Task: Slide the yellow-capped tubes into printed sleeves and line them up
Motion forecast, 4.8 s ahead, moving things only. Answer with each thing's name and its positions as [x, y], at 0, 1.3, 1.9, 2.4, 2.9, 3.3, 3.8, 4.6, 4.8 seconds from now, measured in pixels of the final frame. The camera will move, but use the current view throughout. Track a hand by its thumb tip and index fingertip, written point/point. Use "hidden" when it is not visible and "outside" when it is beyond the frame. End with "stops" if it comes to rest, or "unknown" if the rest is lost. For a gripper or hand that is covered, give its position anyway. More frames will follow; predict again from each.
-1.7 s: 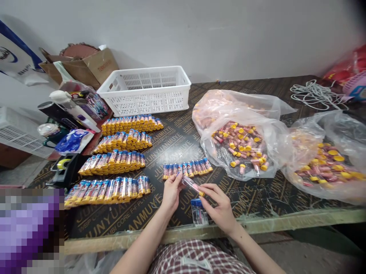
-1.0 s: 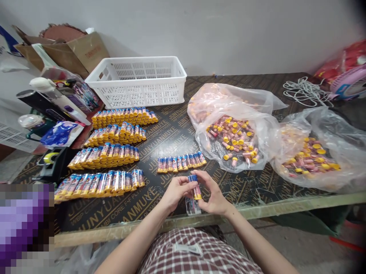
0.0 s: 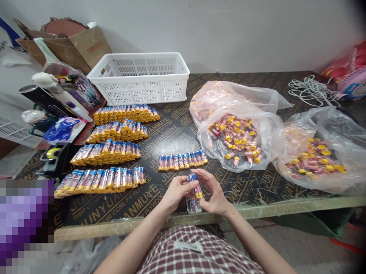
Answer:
yellow-capped tube: hidden [239, 159] [225, 168] [206, 170] [198, 172] [191, 177] [197, 188] stops
clear sleeve with blue print: hidden [192, 198] [192, 198] [179, 166] [179, 168] [183, 170] [195, 183] stops
left hand: [200, 183]/[199, 185] [187, 185]/[185, 183] [189, 194]/[189, 195] [183, 169]/[178, 165] [178, 163]/[177, 166] [185, 166]/[182, 166] [199, 179]/[198, 182] stops
right hand: [200, 199]/[198, 172] [236, 161]/[240, 154] [222, 169]/[221, 165] [212, 176]/[209, 169] [205, 182]/[201, 173] [201, 184]/[193, 178] [201, 195]/[195, 170] stops

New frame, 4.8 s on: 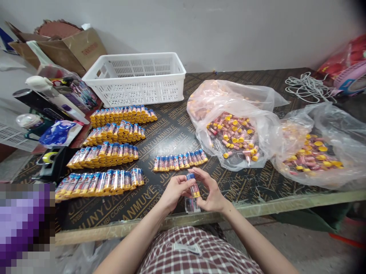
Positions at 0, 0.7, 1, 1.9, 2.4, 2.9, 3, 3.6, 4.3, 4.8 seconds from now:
yellow-capped tube: [194, 187] [196, 154] [202, 154] hidden hidden hidden hidden hidden hidden hidden
clear sleeve with blue print: [193, 183] [196, 152] [202, 152] hidden hidden hidden hidden hidden hidden hidden
yellow-capped tube: hidden hidden hidden hidden hidden hidden hidden [228, 157] [222, 162] [191, 175]
clear sleeve with blue print: hidden hidden hidden [194, 197] [194, 198] [195, 198] [195, 196] [189, 176] [170, 167] [175, 169]
left hand: [196, 180]/[197, 182] [204, 152]/[199, 149] [206, 152]/[201, 148] [191, 193]/[193, 194] [190, 190]/[188, 192] [192, 189]/[188, 191] [191, 189]/[187, 190] [188, 174]/[186, 177] [173, 162]/[172, 167] [175, 163]/[174, 167]
right hand: [200, 197]/[194, 170] [214, 153]/[208, 145] [216, 153]/[210, 144] [205, 131]/[208, 128] [222, 148]/[224, 145] [212, 142]/[214, 138] [214, 142]/[216, 138] [229, 159]/[229, 154] [221, 166]/[219, 157] [196, 181]/[190, 172]

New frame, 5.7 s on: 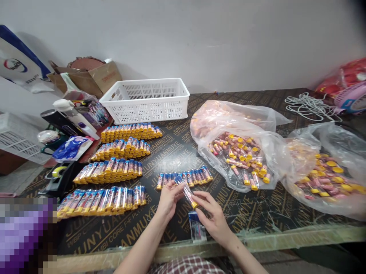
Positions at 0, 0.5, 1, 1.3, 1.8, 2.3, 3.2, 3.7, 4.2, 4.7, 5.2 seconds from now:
yellow-capped tube: [190, 197] [201, 206] [200, 203] [202, 203] [202, 202] [198, 179] hidden hidden hidden hidden hidden
clear sleeve with blue print: [185, 188] [199, 201] [199, 198] [200, 198] [201, 197] [197, 176] hidden hidden hidden hidden hidden
yellow-capped tube: hidden hidden hidden hidden hidden hidden [235, 167] [240, 184] [206, 189] [196, 195] [198, 197]
clear sleeve with blue print: hidden hidden hidden hidden hidden hidden [199, 223] [198, 214] [187, 184] [186, 187] [193, 188]
left hand: [187, 185]/[182, 184] [203, 199]/[200, 198] [203, 198]/[199, 196] [204, 199]/[199, 196] [205, 198]/[200, 197] [205, 177]/[196, 169] [194, 217]/[193, 221] [198, 207]/[190, 209] [184, 182]/[182, 183] [182, 179]/[182, 183] [196, 188]/[195, 188]
right hand: [199, 208]/[191, 196] [205, 215]/[199, 186] [206, 214]/[201, 185] [207, 214]/[203, 184] [208, 213]/[204, 183] [216, 193]/[222, 171] [237, 171]/[235, 163] [236, 184]/[234, 182] [214, 201]/[210, 192] [207, 207]/[200, 197] [207, 204]/[208, 187]

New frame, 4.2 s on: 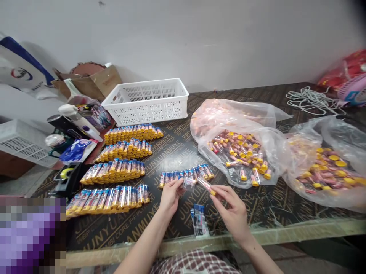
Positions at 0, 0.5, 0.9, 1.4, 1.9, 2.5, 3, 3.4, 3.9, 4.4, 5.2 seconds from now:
yellow-capped tube: [206, 186] [197, 192] [199, 194] [204, 203] [204, 203] [197, 173] hidden hidden hidden hidden hidden
clear sleeve with blue print: [188, 182] [186, 184] [193, 185] [202, 198] [203, 198] [196, 170] hidden hidden hidden hidden hidden
yellow-capped tube: hidden hidden hidden hidden hidden hidden hidden [248, 175] [248, 177] [206, 190] [195, 199]
clear sleeve with blue print: hidden hidden hidden hidden hidden hidden hidden hidden [196, 198] [185, 188] [191, 190]
left hand: [185, 179]/[183, 181] [182, 177]/[183, 181] [196, 185]/[196, 185] [206, 195]/[207, 198] [207, 195]/[207, 199] [201, 169]/[195, 165] unknown
right hand: [214, 197]/[210, 188] [207, 203]/[200, 193] [208, 200]/[208, 183] [210, 212]/[203, 184] [210, 213]/[205, 183] [215, 174]/[214, 164] [231, 170]/[235, 161] [244, 178]/[249, 175] [247, 179]/[248, 177] [214, 201]/[210, 193] [201, 210]/[197, 204]

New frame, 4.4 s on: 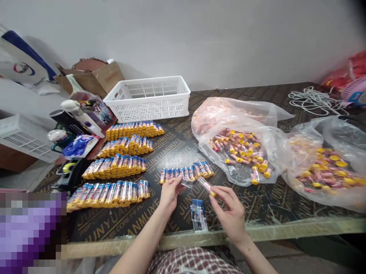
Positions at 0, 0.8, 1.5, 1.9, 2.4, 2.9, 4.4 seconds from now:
yellow-capped tube: [206, 186] [195, 195] [203, 199] [202, 200] [202, 200] [202, 198] hidden
clear sleeve with blue print: [185, 184] [191, 186] [201, 195] [201, 194] [200, 195] [200, 193] hidden
left hand: [183, 177]/[182, 179] [191, 178]/[190, 181] [206, 193]/[205, 192] [206, 193]/[205, 193] [205, 192]/[205, 193] [204, 191]/[202, 194] [196, 204]/[195, 204]
right hand: [214, 197]/[210, 189] [201, 205]/[197, 199] [208, 209]/[201, 181] [208, 211]/[203, 181] [208, 211]/[202, 182] [209, 210]/[202, 181] [229, 163]/[225, 157]

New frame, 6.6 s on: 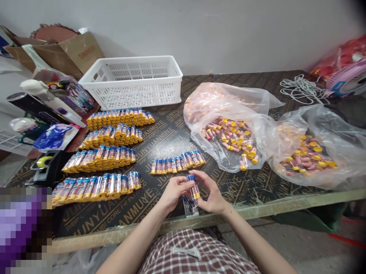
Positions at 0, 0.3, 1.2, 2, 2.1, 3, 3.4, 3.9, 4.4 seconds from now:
yellow-capped tube: [194, 190] [195, 189] [180, 162] hidden hidden hidden hidden hidden hidden
clear sleeve with blue print: [193, 185] [194, 185] [180, 160] hidden hidden hidden hidden hidden hidden
yellow-capped tube: [244, 161] [244, 161] [244, 161] [245, 160] [243, 160] [204, 177] [191, 178] [189, 182] [193, 192]
clear sleeve with blue print: hidden hidden hidden [190, 200] [189, 199] [181, 173] [177, 173] [181, 174] [192, 187]
left hand: [196, 183]/[195, 184] [197, 183]/[195, 184] [185, 157]/[178, 153] [184, 193]/[185, 198] [183, 194]/[187, 195] [179, 169]/[177, 171] [174, 167]/[173, 172] [183, 172]/[180, 169] [197, 184]/[196, 183]
right hand: [199, 198]/[193, 173] [200, 199]/[196, 172] [211, 177]/[215, 160] [240, 162]/[243, 155] [240, 163]/[240, 155] [204, 179]/[203, 176] [200, 186]/[193, 176] [198, 189]/[188, 179] [199, 199]/[193, 174]

